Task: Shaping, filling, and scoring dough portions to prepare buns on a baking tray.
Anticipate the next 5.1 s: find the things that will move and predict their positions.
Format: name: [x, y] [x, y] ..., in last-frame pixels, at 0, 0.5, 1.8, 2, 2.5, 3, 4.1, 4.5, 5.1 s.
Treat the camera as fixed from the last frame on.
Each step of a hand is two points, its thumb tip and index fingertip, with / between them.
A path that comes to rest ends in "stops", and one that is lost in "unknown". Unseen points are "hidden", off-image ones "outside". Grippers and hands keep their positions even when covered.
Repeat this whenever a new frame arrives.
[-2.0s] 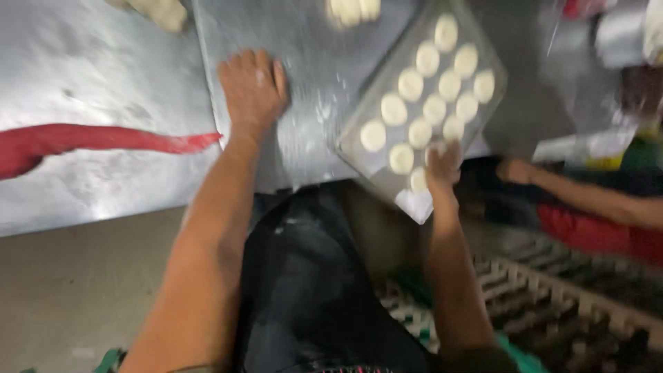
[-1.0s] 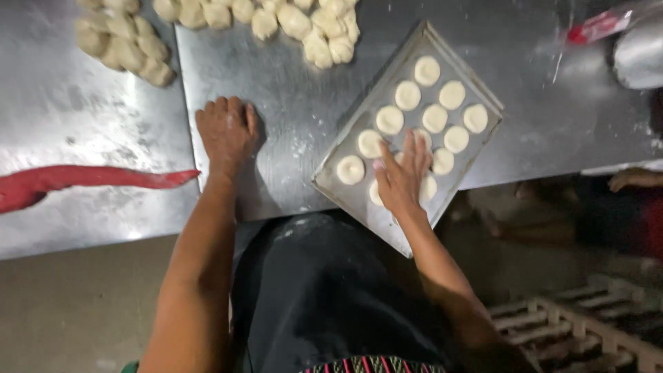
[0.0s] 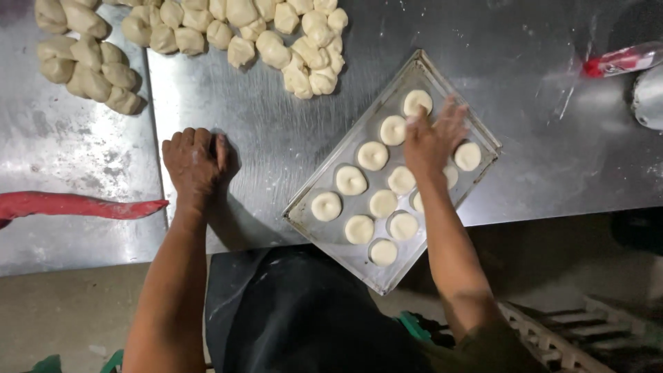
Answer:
left hand: [220, 135]/[208, 142] [222, 135]/[209, 147] [218, 139]/[211, 143] [218, 135]/[210, 139] [221, 131]/[212, 133] [216, 122]/[208, 128] [198, 141]/[190, 144] [83, 139]/[64, 128] outside
right hand: [411, 124]/[415, 106] [445, 140]/[453, 126] [385, 211]/[388, 201] [361, 247]/[369, 228] [379, 254]/[385, 243] [422, 213]/[432, 199] [440, 151]/[451, 134] [245, 216]/[238, 202] [198, 243]/[195, 230]

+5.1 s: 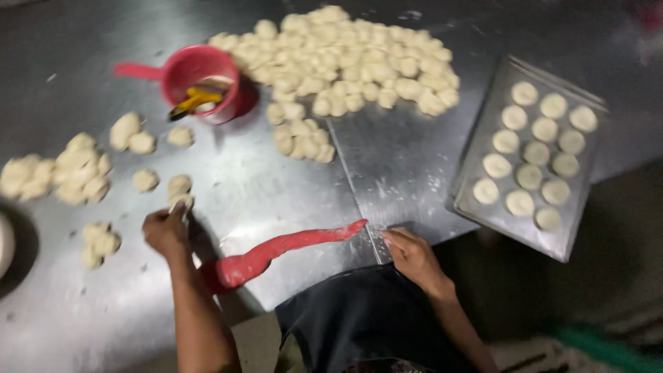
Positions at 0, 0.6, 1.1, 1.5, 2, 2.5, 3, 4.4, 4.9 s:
razor blade: hidden hidden [487, 210] [564, 205] [505, 193] [597, 242] [536, 175] hidden hidden
small dough ball: [181, 203] [307, 208] [475, 205] [443, 144] [452, 140] stops
left hand: [182, 204]/[169, 214] [304, 217]/[289, 189] [479, 209]/[470, 198] [443, 142]/[430, 133] [464, 204]/[452, 199] [468, 202]/[456, 198] [467, 202]/[453, 199] [478, 205]/[463, 202] [484, 205]/[469, 203]
right hand: [392, 239]/[386, 230] [391, 238]/[389, 220] [483, 218]/[490, 215] [544, 218]/[543, 209] [493, 195]/[493, 190] [588, 242]/[587, 238] [525, 174]/[523, 168] [588, 148]/[587, 144] [644, 164]/[644, 162]

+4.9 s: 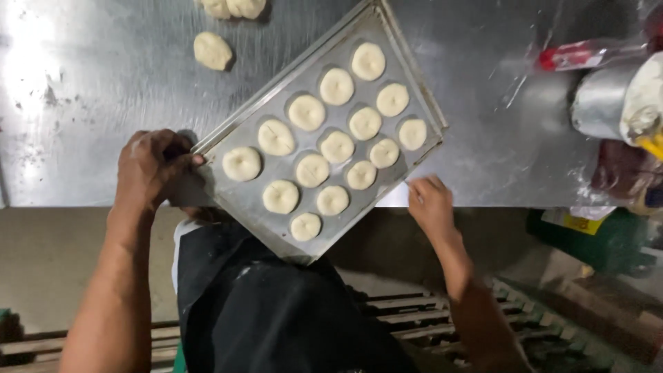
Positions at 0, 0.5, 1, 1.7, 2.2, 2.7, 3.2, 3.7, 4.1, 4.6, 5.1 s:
razor blade: hidden hidden [428, 188] [398, 102] [318, 162] [277, 205] [293, 165] [310, 122] [290, 131] [263, 143] [269, 179]
left hand: [202, 161]/[184, 150] [202, 164]/[184, 149] [186, 143]/[180, 135] [187, 102]/[170, 92] [191, 103]/[170, 92] [189, 105]/[167, 92] [185, 109]/[164, 97] [183, 107]/[167, 94] [185, 106]/[168, 94] [190, 108]/[173, 95] [191, 102]/[186, 87]
right hand: [414, 187]/[415, 185] [379, 67]/[375, 63] [429, 197]/[433, 191] [391, 113]/[394, 116] [314, 167]/[318, 169] [275, 210]/[276, 216] [274, 196]/[272, 208] [307, 130]/[310, 131] [318, 121]/[315, 128] [258, 146]/[263, 151] [266, 104]/[266, 112]

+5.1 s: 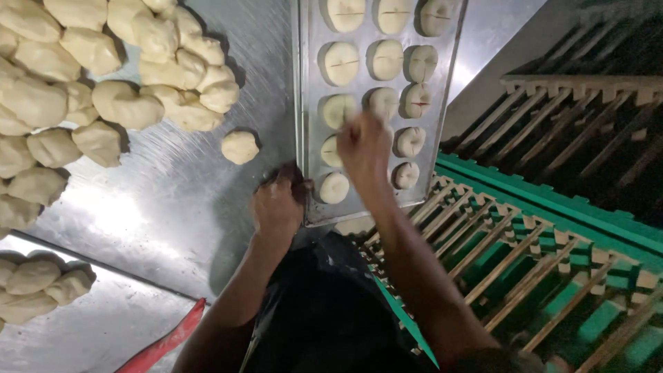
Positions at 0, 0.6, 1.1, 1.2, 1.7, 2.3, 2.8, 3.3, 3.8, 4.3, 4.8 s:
razor blade: [401, 173] [427, 192] [326, 218] [304, 228] [214, 112] [164, 137] stops
red plastic dipper: hidden hidden outside outside outside outside outside [182, 200] [206, 191] [207, 189] [197, 213]
yellow pastry brush: hidden hidden hidden hidden outside outside outside [184, 220] [226, 195] [214, 167] [212, 157]
left hand: [308, 180]/[295, 174] [314, 221]/[298, 211] [309, 264]/[294, 255] [309, 285]/[294, 276] outside/[156, 361] outside outside [182, 340]/[163, 332] [221, 315]/[210, 300] [229, 302]/[213, 291] [226, 309]/[209, 298]
right hand: [348, 126]/[355, 131] [430, 199]/[436, 195] [337, 222]/[325, 211] [316, 227]/[303, 219] [223, 119]/[213, 109] [191, 222]/[159, 203] [146, 269]/[124, 261] [196, 352]/[163, 359] [230, 335]/[188, 369] [195, 325]/[168, 346] [197, 325]/[179, 298]

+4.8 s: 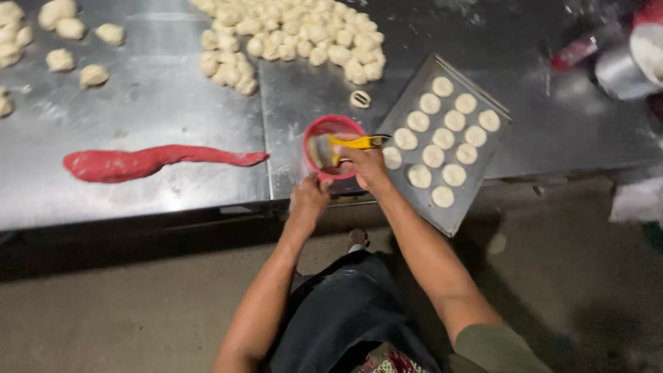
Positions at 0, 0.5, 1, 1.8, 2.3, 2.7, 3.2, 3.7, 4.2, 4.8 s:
red plastic dipper: [335, 147] [338, 145] [358, 136] stops
yellow pastry brush: [346, 145] [444, 167] [417, 95] [413, 199] [418, 230] [460, 81] [512, 131] [524, 162] [511, 197] [497, 232]
left hand: [329, 181]/[317, 176] [334, 174]/[313, 165] [390, 214]/[377, 210] [395, 198]/[393, 206] [399, 195]/[394, 199] [391, 203]/[385, 206] [399, 205]/[392, 213] [408, 204]/[404, 212] [411, 207]/[407, 214] [404, 200]/[402, 205]
right hand: [339, 149]/[338, 137] [455, 158]/[455, 155] [439, 87]/[443, 93] [451, 173]/[454, 173] [451, 210]/[450, 199] [479, 69]/[480, 76] [517, 117]/[519, 125] [521, 150]/[528, 148] [511, 189]/[519, 187] [497, 226]/[502, 224]

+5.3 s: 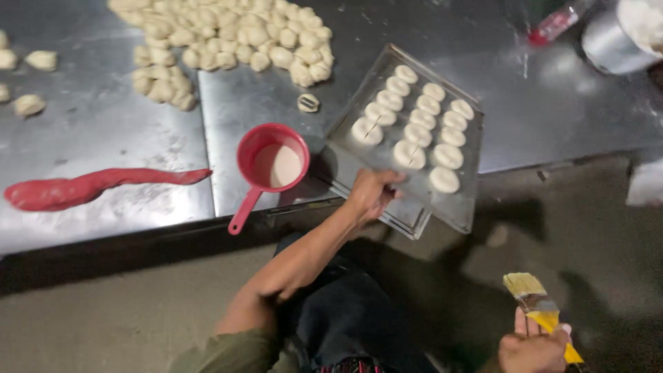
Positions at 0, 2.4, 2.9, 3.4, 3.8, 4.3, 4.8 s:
red plastic dipper: [273, 157] [373, 16] outside outside stops
yellow pastry brush: [543, 314] [382, 5] outside outside hidden hidden hidden
pair of stuck dough pieces: hidden hidden hidden hidden [189, 68] [215, 82] [215, 82]
red dough rope: [104, 179] [104, 179] [104, 179] [104, 179] [104, 179] [109, 167] [112, 155]
left hand: [396, 177]/[394, 177] outside [125, 181]/[121, 175] [190, 89]/[187, 73] [187, 70]/[175, 63] [167, 145]/[153, 103] [106, 158]/[81, 150]
right hand: [565, 325]/[548, 312] [388, 60]/[377, 70] [403, 12]/[402, 20] [311, 145]/[308, 139] [270, 148]/[263, 141] [205, 165]/[199, 136] [183, 159]/[178, 147]

